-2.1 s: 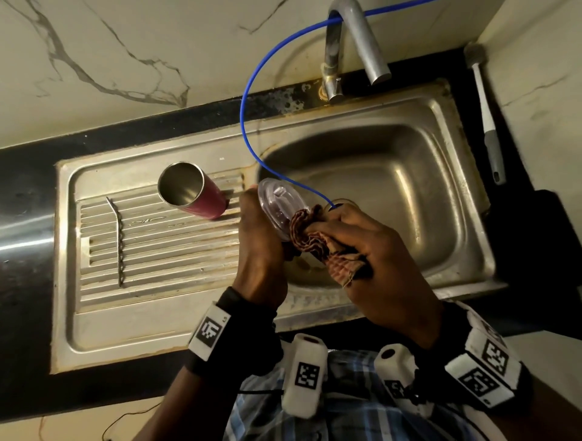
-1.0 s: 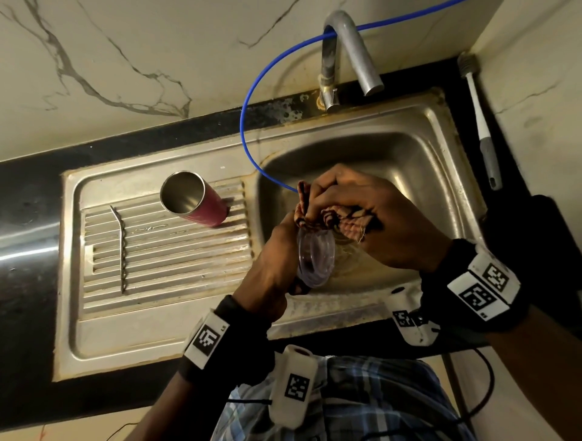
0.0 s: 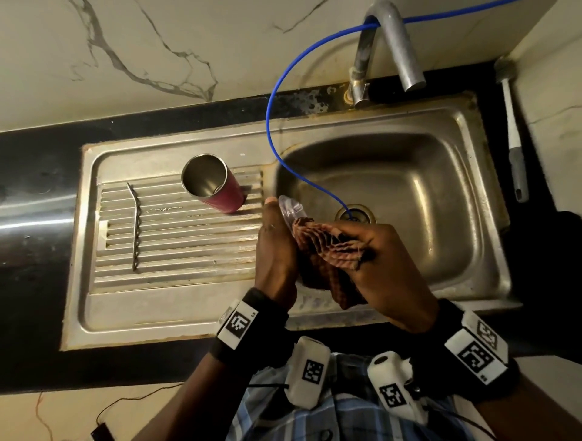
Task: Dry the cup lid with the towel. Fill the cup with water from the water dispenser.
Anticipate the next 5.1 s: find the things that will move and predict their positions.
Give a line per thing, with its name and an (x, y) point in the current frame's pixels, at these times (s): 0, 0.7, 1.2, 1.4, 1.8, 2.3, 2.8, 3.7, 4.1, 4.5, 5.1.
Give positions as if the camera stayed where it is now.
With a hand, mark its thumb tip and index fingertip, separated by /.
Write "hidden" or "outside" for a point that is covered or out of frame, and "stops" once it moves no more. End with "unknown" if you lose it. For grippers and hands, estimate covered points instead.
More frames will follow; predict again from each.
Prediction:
clear plastic cup lid: (292, 215) (251, 241) (246, 247) (245, 248) (243, 249) (243, 249) (243, 249) (243, 249) hidden hidden hidden
red checkered towel: (327, 253) (336, 261) (332, 259) (352, 258) (501, 262) (577, 266) (574, 262) (574, 262) (574, 262) hidden hidden
pink steel cup: (214, 184) (214, 184) (214, 184) (214, 184) (214, 184) (214, 184) (214, 184) (250, 180) (422, 47) hidden hidden
left hand: (276, 195)/(303, 219) (269, 246)/(247, 225) (262, 254)/(238, 226) (302, 224)/(291, 217) (500, 224)/(494, 225) (575, 237)/(558, 232) (462, 226)/(470, 221) (211, 234)/(219, 231) outside unknown
right hand: (320, 248)/(310, 225) (335, 245)/(328, 233) (339, 235)/(330, 231) (355, 235)/(349, 229) (540, 262)/(524, 249) outside (548, 277)/(555, 261) (220, 206)/(242, 162) (407, 22)/outside unknown

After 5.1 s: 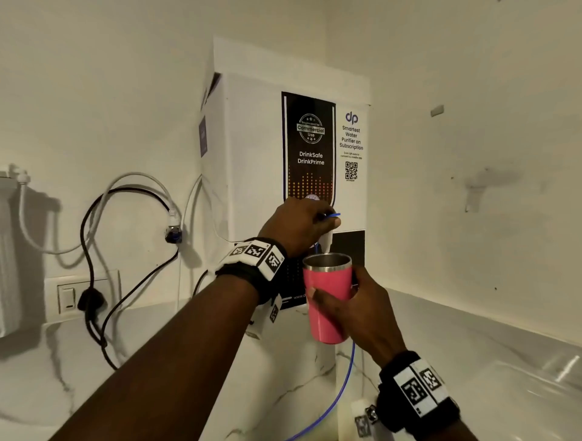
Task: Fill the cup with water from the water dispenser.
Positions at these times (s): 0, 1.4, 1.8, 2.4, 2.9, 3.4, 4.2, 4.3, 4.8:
blue dispenser tap lever: (331, 216) (329, 206) stops
left hand: (338, 219)/(333, 219) (330, 204)/(322, 222) stops
right hand: (311, 292)/(335, 265) (321, 285)/(341, 264) stops

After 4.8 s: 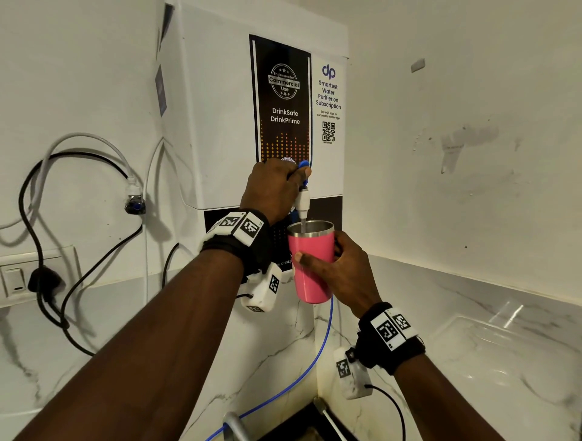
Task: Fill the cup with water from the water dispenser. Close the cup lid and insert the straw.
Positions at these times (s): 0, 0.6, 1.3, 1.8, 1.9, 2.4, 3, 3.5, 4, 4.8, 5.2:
pink steel cup: (312, 261) (311, 261) (311, 264) (311, 265) (311, 268) (277, 383) outside outside outside outside outside
blue dispenser tap lever: (304, 166) (303, 165) (304, 166) (308, 174) (309, 176) (297, 195) hidden hidden hidden hidden hidden
left hand: (305, 164)/(297, 184) (305, 164)/(296, 184) (305, 166)/(298, 184) (308, 176)/(307, 176) (308, 178)/(307, 178) (264, 395)/(236, 336) outside outside outside outside outside
right hand: (299, 255)/(319, 233) (299, 255)/(319, 233) (298, 257)/(319, 235) (298, 259)/(319, 236) (297, 262)/(318, 238) (256, 416)/(275, 352) outside outside outside outside outside

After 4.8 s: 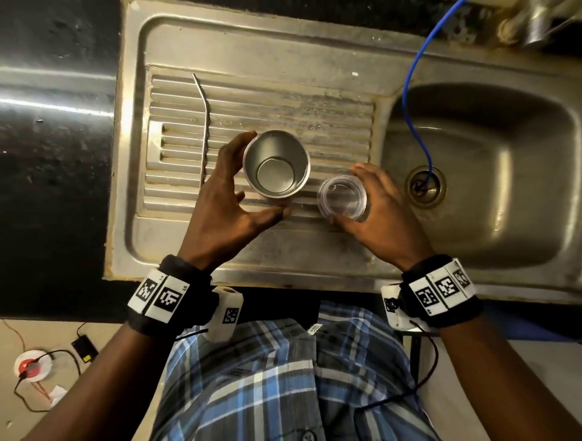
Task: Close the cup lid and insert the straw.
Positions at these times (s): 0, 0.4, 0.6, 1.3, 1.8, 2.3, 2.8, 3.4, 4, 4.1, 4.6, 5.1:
clear plastic cup lid: (342, 198) (342, 200) (344, 194) (273, 156) (276, 163) (276, 165) (268, 167) (268, 167) (268, 167) (268, 167) (268, 167) (274, 167)
bent metal straw: (206, 127) (206, 127) (206, 127) (206, 127) (206, 127) (206, 127) (206, 127) (196, 120) (313, 2) (320, 6) (269, 104) (261, 144)
left hand: (291, 212)/(250, 138) (280, 217)/(229, 132) (258, 205)/(247, 144) (236, 151)/(235, 139) (241, 159)/(241, 146) (242, 162)/(239, 147) (190, 164)/(203, 165) (33, 239)/(58, 230) (201, 158)/(211, 150) (217, 160)/(225, 150) (223, 166)/(233, 159) (226, 180)/(233, 173)
right hand: (330, 216)/(350, 170) (327, 220)/(347, 173) (351, 190)/(340, 168) (311, 129)/(304, 115) (315, 148)/(309, 128) (315, 153)/(311, 135) (324, 106)/(322, 76) (208, 171)/(205, 160) (265, 115)/(274, 96) (265, 123)/(276, 104) (247, 165)/(258, 142) (251, 198)/(260, 133)

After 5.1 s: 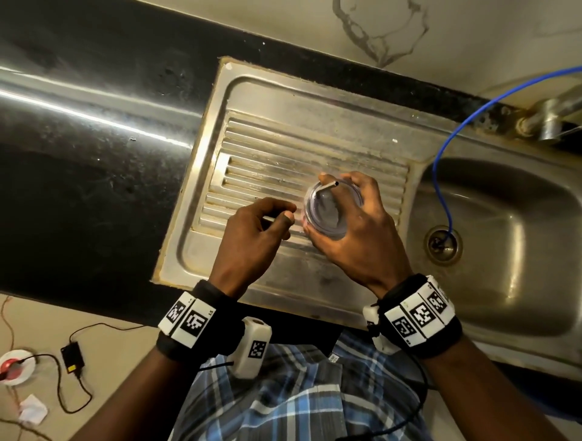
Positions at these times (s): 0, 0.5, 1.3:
clear plastic cup lid: (332, 206) (207, 30) outside
pink steel cup: (327, 213) (214, 68) (142, 37)
bent metal straw: (326, 186) outside outside
left hand: (288, 210)/(293, 206) (190, 180)/(185, 147) (190, 177)/(184, 128)
right hand: (307, 229)/(325, 178) (187, 68)/outside (106, 38)/outside

